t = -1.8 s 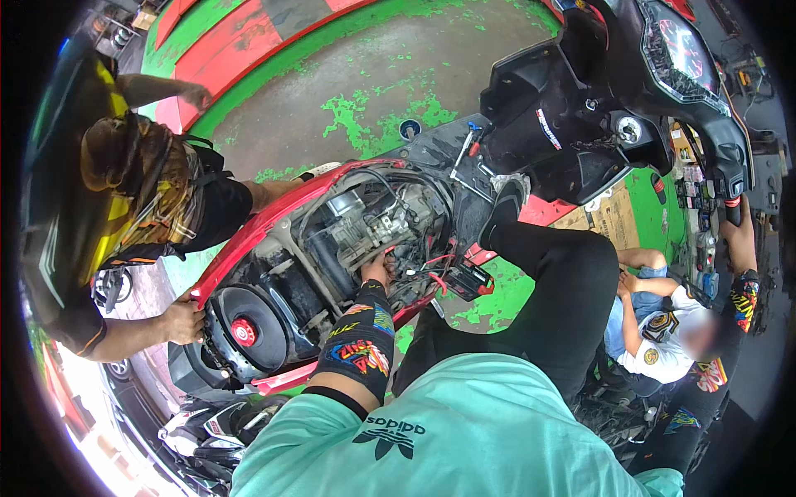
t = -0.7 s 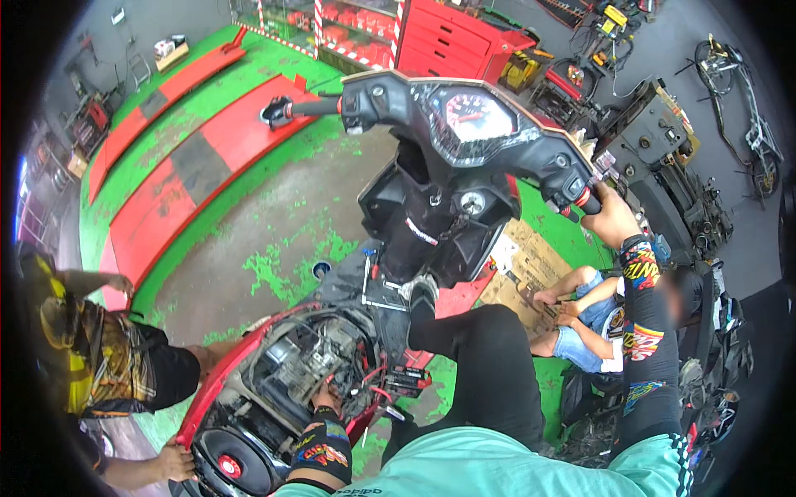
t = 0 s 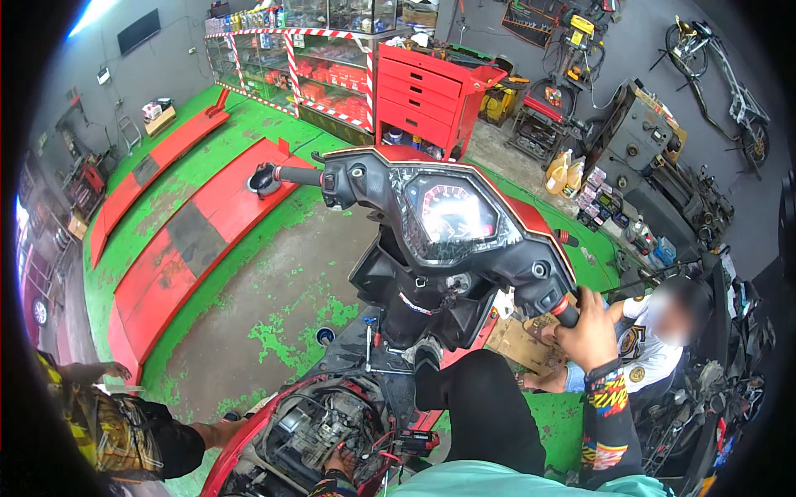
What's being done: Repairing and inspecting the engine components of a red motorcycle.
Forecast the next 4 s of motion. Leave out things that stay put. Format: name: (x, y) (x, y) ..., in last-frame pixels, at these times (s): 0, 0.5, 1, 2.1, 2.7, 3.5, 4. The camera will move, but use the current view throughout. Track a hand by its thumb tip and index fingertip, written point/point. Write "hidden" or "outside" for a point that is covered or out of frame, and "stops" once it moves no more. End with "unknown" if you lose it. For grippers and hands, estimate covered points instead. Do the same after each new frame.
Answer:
black scooter handlebar with speedometer: (448, 217) (447, 234) (454, 229) (475, 202) (473, 183) (479, 174) (474, 174)
right hand: (565, 326)/(584, 286) (562, 335)/(579, 293) (564, 333)/(581, 291) (572, 323)/(586, 284) (575, 314)/(588, 276) (567, 304)/(583, 269) (567, 304)/(582, 271)

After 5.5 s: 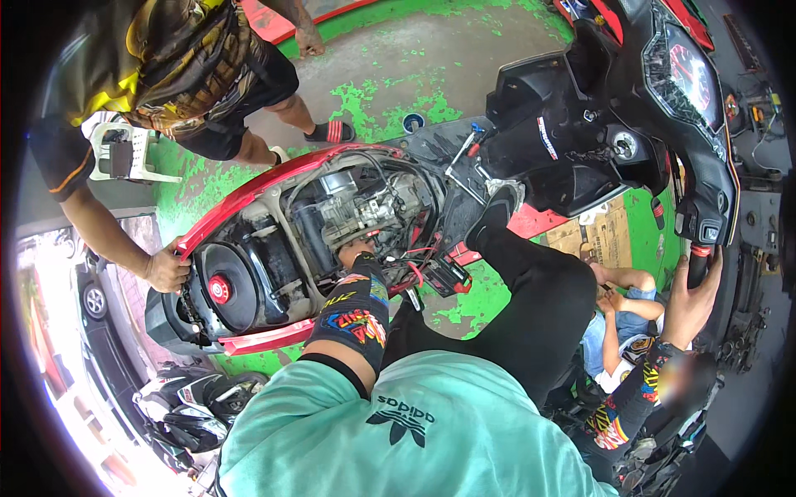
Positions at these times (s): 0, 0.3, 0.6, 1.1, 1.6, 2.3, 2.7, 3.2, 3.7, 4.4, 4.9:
black scooter handlebar with speedometer: (680, 84) (684, 94) (680, 96) (689, 102) (691, 95) (684, 104) stops
red jumper wire: (372, 235) (385, 235) stops
left hand: (355, 235)/(351, 235) (368, 236)/(368, 236) (366, 236)/(365, 237) (377, 235)/(377, 237) (384, 237)/(379, 237) (382, 240)/(383, 243) (384, 242)/(384, 246) (383, 241)/(381, 245) stops
right hand: (691, 260)/(720, 246) (694, 269)/(723, 256) (693, 267)/(721, 255) (694, 270)/(722, 260) (703, 267)/(730, 259) (391, 240)/(388, 242) (392, 236)/(396, 244) (392, 234)/(391, 242) (396, 234)/(389, 236) stops

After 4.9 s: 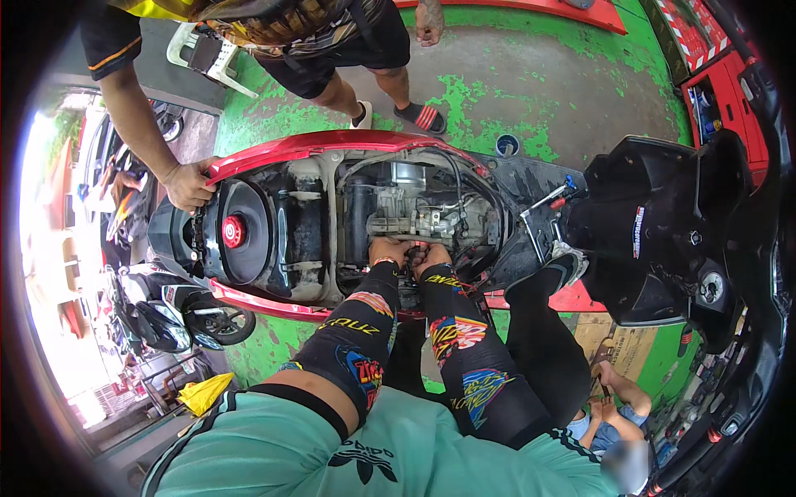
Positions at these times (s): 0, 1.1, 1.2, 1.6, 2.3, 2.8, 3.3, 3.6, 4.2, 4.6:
left hand: (413, 243)/(404, 251) (406, 241)/(391, 232) (416, 238)/(401, 234) (413, 232)/(402, 236) (401, 234)/(397, 233) (407, 233)/(400, 237) (419, 239)/(394, 239) (414, 247)/(405, 210) (418, 245)/(424, 199) (418, 245)/(423, 201)
right hand: (428, 245)/(426, 245) (702, 267)/(707, 284) (702, 277)/(703, 294) (700, 280)/(706, 283) (696, 273)/(693, 285) (692, 287)/(707, 282) (698, 281)/(710, 273) (698, 283)/(711, 273) stops

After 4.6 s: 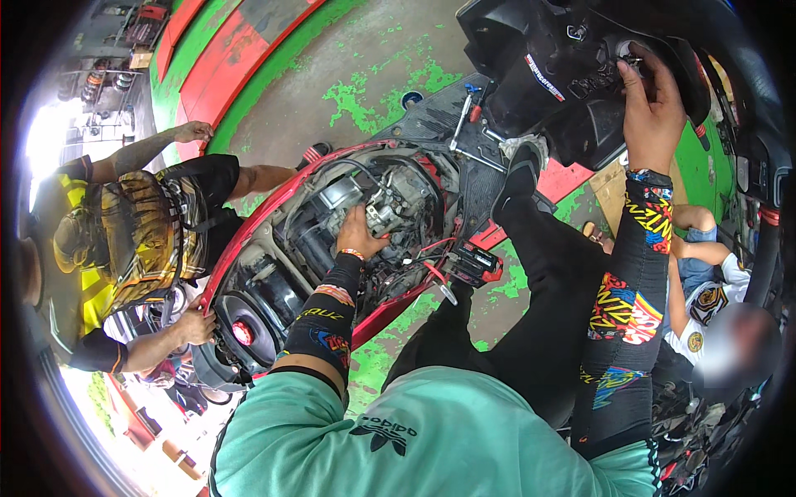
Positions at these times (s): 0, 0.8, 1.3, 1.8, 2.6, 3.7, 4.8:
right hand: (623, 64)/(634, 48) (615, 73)/(638, 52) (621, 82)/(644, 57) (732, 293)/(771, 288) (731, 188)/(760, 195) unknown

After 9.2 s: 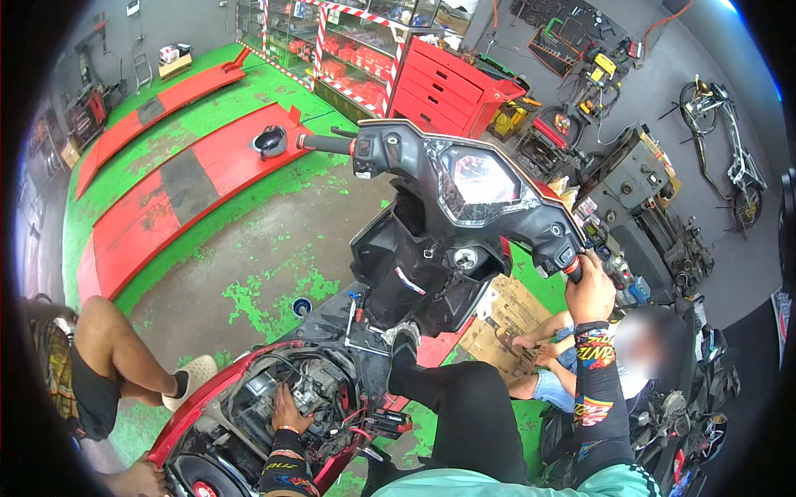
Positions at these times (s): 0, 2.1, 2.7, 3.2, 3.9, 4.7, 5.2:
black scooter handlebar with speedometer: (478, 184) (495, 175) stops
right hand: (577, 276)/(581, 259) (581, 285)/(589, 259) (583, 296)/(580, 275) (583, 285)/(590, 259) (582, 287)/(591, 260) (579, 290)/(589, 263) (587, 282)/(588, 260)

